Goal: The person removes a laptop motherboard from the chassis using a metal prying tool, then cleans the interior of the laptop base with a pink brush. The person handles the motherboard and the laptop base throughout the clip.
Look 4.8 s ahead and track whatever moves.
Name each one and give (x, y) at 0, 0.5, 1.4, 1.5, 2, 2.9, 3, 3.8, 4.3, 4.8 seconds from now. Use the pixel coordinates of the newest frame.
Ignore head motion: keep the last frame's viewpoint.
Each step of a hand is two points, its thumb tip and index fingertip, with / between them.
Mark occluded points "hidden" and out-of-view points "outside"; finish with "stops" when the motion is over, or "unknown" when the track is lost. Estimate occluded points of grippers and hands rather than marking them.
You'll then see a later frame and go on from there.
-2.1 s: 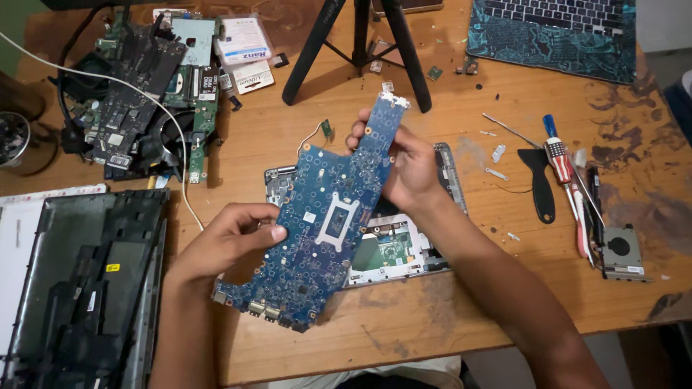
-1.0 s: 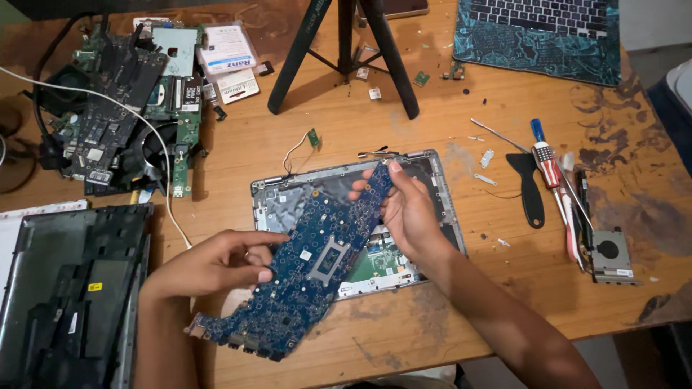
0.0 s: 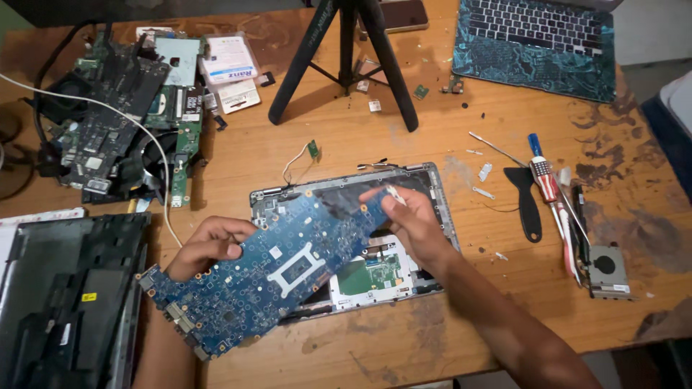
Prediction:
blue laptop motherboard: (276, 270) (279, 269) (281, 271) (281, 272) (281, 272) (287, 266) (293, 265) (348, 207) (353, 213) (354, 213)
left hand: (235, 254)/(264, 248) (241, 251)/(268, 242) (243, 251)/(270, 245) (242, 252)/(269, 244) (243, 252)/(268, 244) (250, 247)/(277, 239) (258, 242)/(284, 238) (256, 221)/(273, 208) (243, 216)/(266, 202) (233, 213)/(253, 204)
right hand: (386, 200)/(365, 199) (377, 213)/(363, 210) (375, 214)/(363, 212) (375, 213)/(363, 212) (376, 214)/(364, 213) (371, 223)/(358, 244) (357, 239)/(352, 246) (411, 196)/(403, 187) (385, 212)/(376, 201) (388, 212)/(381, 197)

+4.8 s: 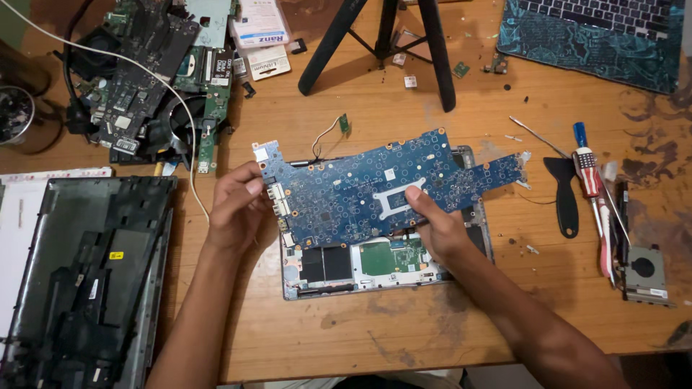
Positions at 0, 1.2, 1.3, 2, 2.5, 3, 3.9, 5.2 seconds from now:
blue laptop motherboard: (378, 192) (371, 171) (376, 168) (398, 181) (495, 128) (490, 128) (481, 130) (380, 188)
left hand: (256, 185)/(275, 176) (251, 187)/(267, 164) (253, 190)/(268, 165) (275, 258)/(303, 214) (281, 256)/(316, 206) (282, 255)/(316, 207) (283, 250)/(312, 208) (290, 199)/(290, 186)
right hand: (413, 193)/(406, 178) (402, 217)/(425, 200) (416, 204)/(436, 187) (485, 148)/(471, 139) (499, 132)/(495, 124) (491, 136)/(487, 134) (482, 136)/(482, 134) (441, 187)/(435, 167)

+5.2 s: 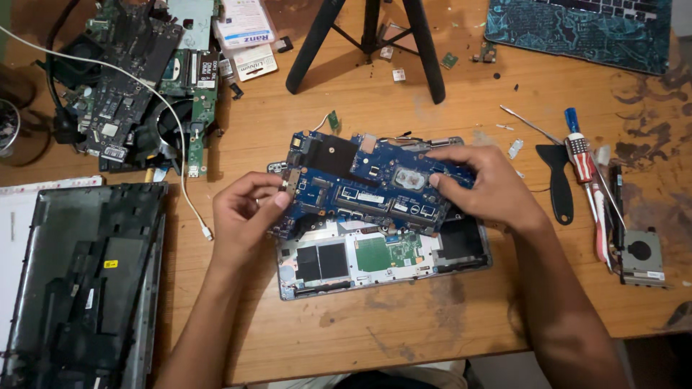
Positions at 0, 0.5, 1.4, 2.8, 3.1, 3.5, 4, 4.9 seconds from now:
blue laptop motherboard: (373, 184) (375, 185) (380, 181) (370, 204) (365, 212) (364, 204) (358, 193) (353, 181)
left hand: (284, 199)/(283, 186) (292, 193)/(289, 186) (302, 191)/(289, 178) (300, 194)/(295, 165) (306, 199)/(297, 161) (300, 194)/(303, 179) (289, 186)/(293, 171) (268, 172)/(266, 168)
right hand: (435, 181)/(428, 161) (433, 182)/(426, 163) (439, 172)/(436, 158) (427, 189)/(419, 173) (422, 197)/(412, 183) (418, 187)/(411, 170) (444, 138)/(453, 139) (465, 130)/(464, 128)

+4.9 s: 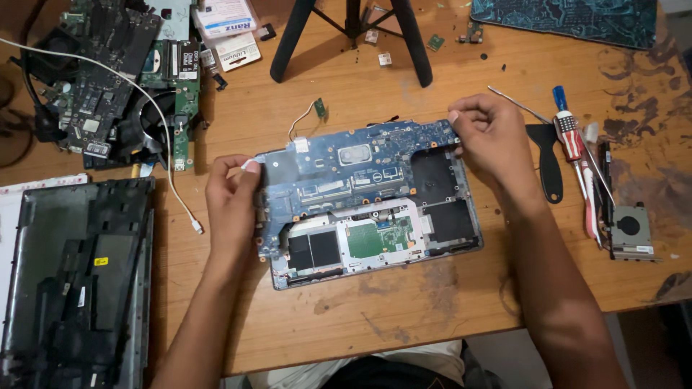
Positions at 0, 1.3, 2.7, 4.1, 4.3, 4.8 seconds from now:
blue laptop motherboard: (341, 170) (348, 180) (352, 188) stops
pink toothbrush: (589, 186) (589, 186) (589, 186) (593, 185) (599, 185) (594, 153)
left hand: (255, 164)/(252, 159) (262, 171)/(264, 170) (279, 176)/(271, 178) (278, 173)/(271, 176) (278, 173)/(271, 176) (282, 174)/(276, 174)
right hand: (452, 114)/(451, 112) (456, 124)/(469, 121) (574, 103)/(579, 103) (597, 141)/(612, 149) (596, 138)/(611, 145) (675, 109)/(679, 104)

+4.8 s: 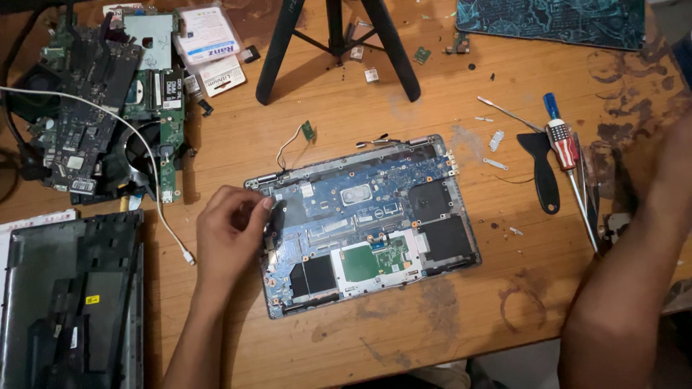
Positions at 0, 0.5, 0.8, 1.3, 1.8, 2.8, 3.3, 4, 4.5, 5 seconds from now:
pink toothbrush: (588, 163) (579, 121) (475, 192) (448, 208) (456, 204) (462, 203) (449, 208) (458, 208) (452, 210) (451, 210)
left hand: (269, 202)/(263, 202) (322, 257)/(299, 195) (323, 261)/(301, 198) (323, 259)/(300, 198) (322, 259)/(300, 196) (323, 258)/(303, 204) stops
right hand: (666, 110)/(670, 105) (577, 106)/(572, 99) (420, 207)/(417, 196) (398, 237)/(395, 227) (397, 237)/(399, 228) (401, 234)/(407, 225) (394, 238)/(400, 229) (400, 239)/(400, 233) stops

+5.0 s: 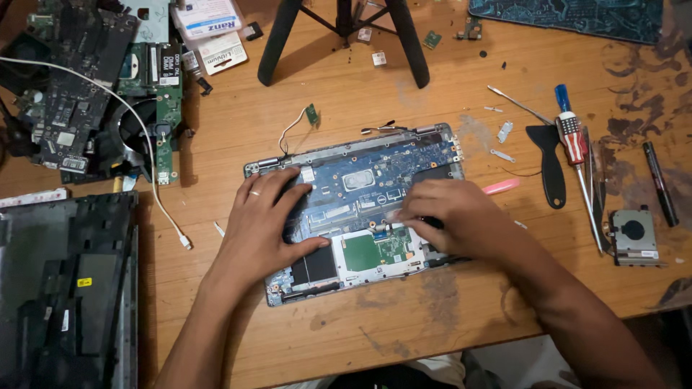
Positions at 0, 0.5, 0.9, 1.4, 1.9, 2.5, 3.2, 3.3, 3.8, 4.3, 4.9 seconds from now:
pink toothbrush: (460, 199) (464, 197) (464, 199) (468, 199) (464, 197) (460, 196) (455, 197) (465, 194) (473, 191) (460, 196) (466, 195)

